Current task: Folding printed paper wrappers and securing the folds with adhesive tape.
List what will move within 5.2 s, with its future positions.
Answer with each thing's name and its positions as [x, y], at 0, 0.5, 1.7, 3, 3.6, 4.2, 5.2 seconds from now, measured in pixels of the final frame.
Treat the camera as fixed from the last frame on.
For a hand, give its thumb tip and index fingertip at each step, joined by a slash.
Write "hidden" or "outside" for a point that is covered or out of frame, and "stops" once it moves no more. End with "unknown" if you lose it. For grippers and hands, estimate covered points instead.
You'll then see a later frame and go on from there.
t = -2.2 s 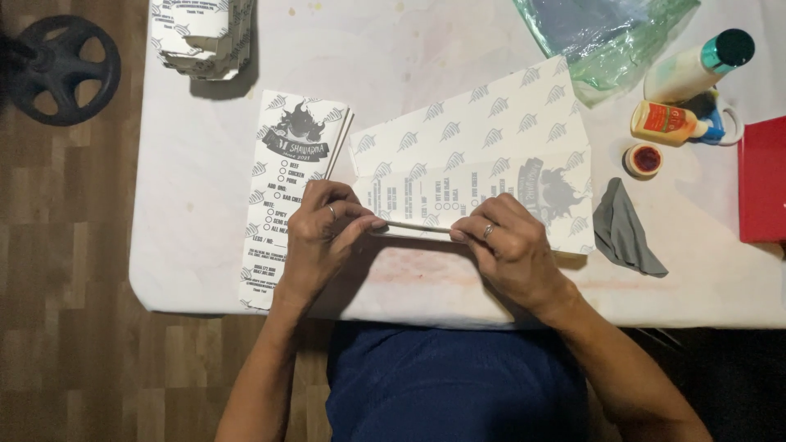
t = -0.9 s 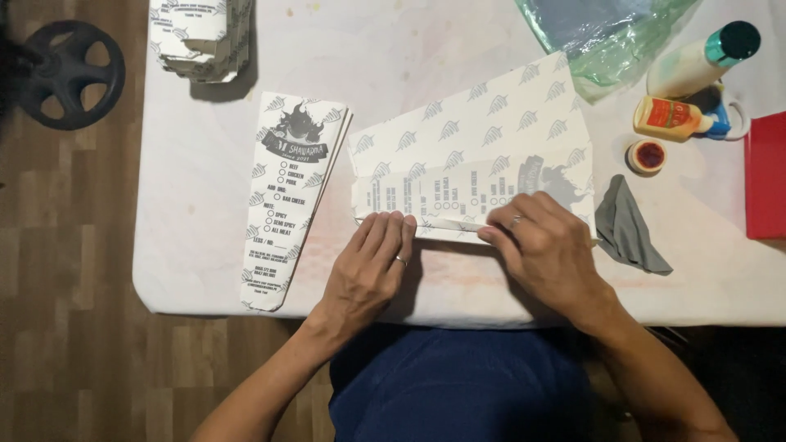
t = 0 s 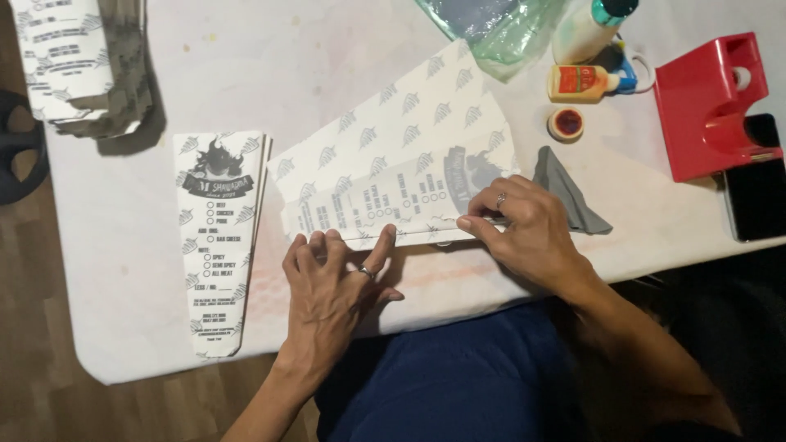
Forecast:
printed paper shawarma wrapper: [399, 169] [398, 167] [395, 167] [389, 171] [390, 177] [384, 177] [386, 163]
small round cream container with red center: [565, 124] [565, 124] [504, 216] hidden hidden [292, 249] [267, 275]
left hand: [400, 295]/[389, 232] [401, 288]/[388, 232] [400, 282]/[386, 231] [390, 281]/[348, 229] [408, 251]/[400, 236] [309, 248]/[290, 243] [397, 263]/[372, 224]
right hand: [460, 217]/[475, 217] [470, 216]/[479, 210] [495, 231]/[496, 221] [331, 265]/[322, 202] [412, 244]/[411, 238] [410, 246]/[412, 235] [396, 218]/[407, 222]

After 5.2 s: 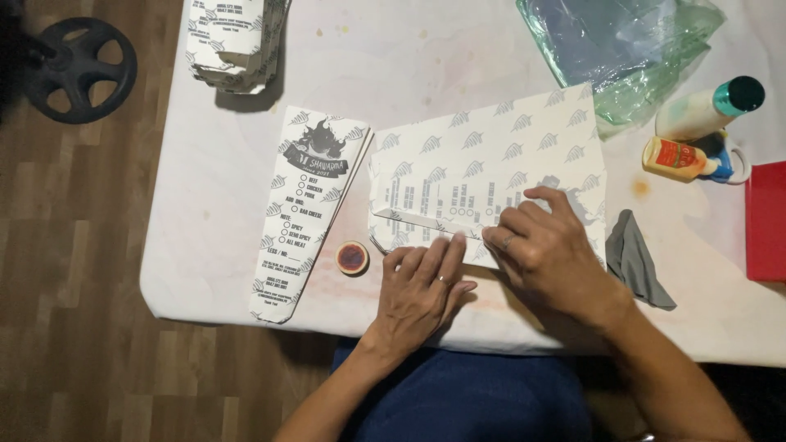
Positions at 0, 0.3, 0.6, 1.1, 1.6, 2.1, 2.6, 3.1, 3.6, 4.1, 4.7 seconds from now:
printed paper shawarma wrapper: [491, 184] [489, 195] [485, 202] [483, 212] [481, 217] [489, 220] [490, 222] [494, 226] [493, 227] [491, 227] [500, 229]
small round cream container with red center: [352, 258] [352, 258] [352, 258] [352, 258] [352, 258] [352, 258] [352, 258] [352, 258] [352, 258] [320, 267] [408, 198]
left hand: [475, 280]/[464, 237] [482, 274]/[469, 230] [480, 273]/[467, 231] [475, 268]/[461, 239] [422, 222]/[429, 217] [421, 222]/[429, 219] [425, 229]/[434, 219] [435, 229]/[434, 235] [466, 268]/[469, 226] [472, 257]/[492, 228] [485, 290]/[475, 246]
right hand: [484, 237]/[491, 244] [485, 108]/[485, 102] [494, 115]/[502, 113] [476, 235]/[480, 239] [488, 236]/[488, 237] [541, 251]/[540, 249] [530, 248]/[536, 243] [569, 260]/[569, 252] [567, 276]/[566, 254] [346, 270]/[336, 265] [406, 201]/[401, 191]

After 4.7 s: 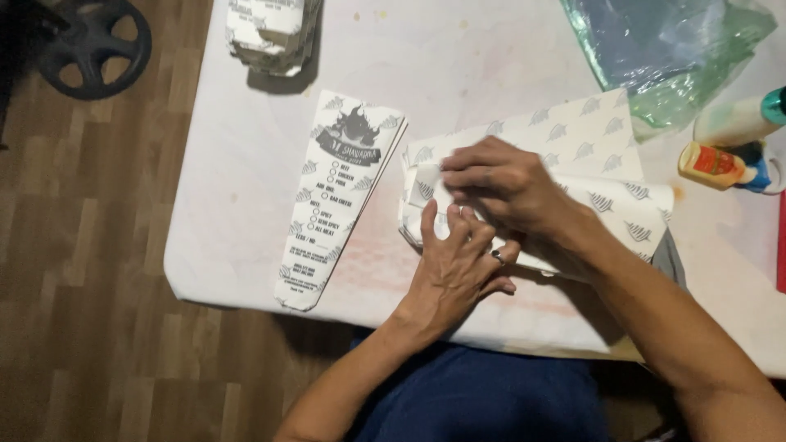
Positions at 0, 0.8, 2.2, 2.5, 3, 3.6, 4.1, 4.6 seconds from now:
printed paper shawarma wrapper: [540, 227] [528, 222] [542, 226] [537, 226] [536, 225] [337, 186] [344, 186] [350, 190]
small round cream container with red center: [448, 190] [556, 185] [470, 185] [448, 180] [670, 233] [669, 226] [686, 221] [677, 224]
left hand: [519, 288]/[509, 243] [515, 292]/[525, 224] [517, 290]/[520, 231] [523, 285]/[509, 234] [492, 224]/[477, 242] [299, 210]/[297, 189] [348, 237]/[312, 205] [374, 232]/[334, 201]
right hand: [446, 193]/[441, 183] [555, 205]/[549, 183] [470, 203]/[463, 184] [455, 204]/[444, 186] [651, 225]/[661, 211] [652, 222]/[663, 207] [591, 247]/[600, 230] [540, 268]/[545, 255]

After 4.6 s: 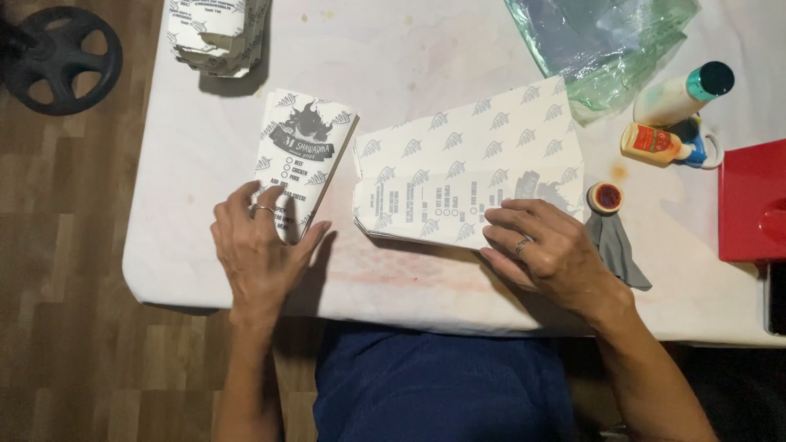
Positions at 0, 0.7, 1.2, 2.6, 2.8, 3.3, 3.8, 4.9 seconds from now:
left hand: [324, 224]/[280, 194] [423, 235]/[419, 222] [422, 236]/[418, 220] [429, 237]/[422, 220] [427, 235]/[421, 219] [428, 230]/[421, 220] [426, 236]/[420, 221] [381, 226]/[378, 224]
right hand: [480, 248]/[484, 235] [483, 244]/[481, 235] [483, 244]/[479, 234] [470, 244]/[481, 232] [472, 241]/[481, 232] [470, 245]/[481, 232] [476, 236]/[481, 232] [429, 236]/[430, 237]

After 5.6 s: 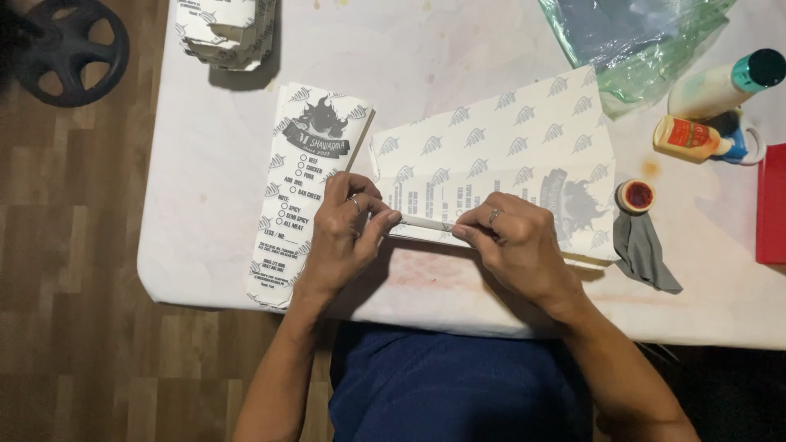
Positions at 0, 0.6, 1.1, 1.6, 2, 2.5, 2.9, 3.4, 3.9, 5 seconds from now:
small round cream container with red center: [635, 195] [635, 195] [635, 195] [635, 195] [635, 195] [635, 195] [635, 195] [636, 193] hidden [453, 226]
left hand: [396, 208]/[383, 217] [396, 211]/[383, 218] [402, 220]/[406, 216] [424, 249]/[441, 221] [460, 289]/[471, 230] [465, 296]/[488, 232] [465, 294]/[487, 230] [460, 292]/[490, 231] [459, 286]/[488, 231] [465, 289]/[441, 204]
right hand: [457, 222]/[461, 222] [459, 222]/[458, 215] [462, 224]/[461, 216] [504, 228]/[510, 227] [506, 229]/[513, 223] [533, 232]/[539, 228] [576, 232]/[588, 237] [642, 205]/[653, 198] [522, 259]/[525, 234] [448, 244]/[446, 215]

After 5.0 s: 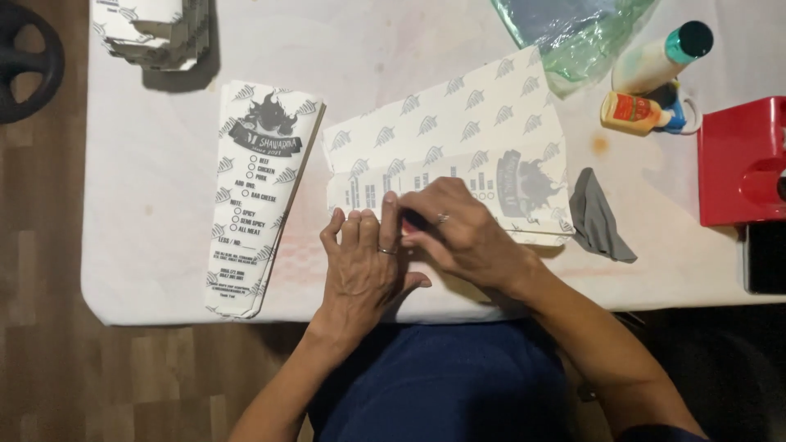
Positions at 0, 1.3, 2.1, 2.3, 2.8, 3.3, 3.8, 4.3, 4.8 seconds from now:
printed paper shawarma wrapper: [452, 156] [451, 164] [451, 158] [452, 159] [451, 159] [451, 171] [452, 187] [453, 197] [455, 193]
small round cream container with red center: [411, 220] [337, 211] [312, 211] stops
left hand: [431, 282]/[397, 198] [355, 216]/[342, 202] [342, 231]/[333, 203] [426, 252]/[428, 234] [445, 250]/[439, 215] [452, 244]/[439, 210] [453, 244]/[440, 210] [407, 216]/[405, 203] [384, 205]/[390, 199]
right hand: [407, 238]/[403, 209] [458, 241]/[457, 226] [456, 220]/[457, 219] [455, 218]/[458, 219] [453, 207]/[459, 207] [442, 73]/[445, 81] [448, 210]/[454, 206] [449, 211]/[454, 212] [458, 215]/[455, 215]

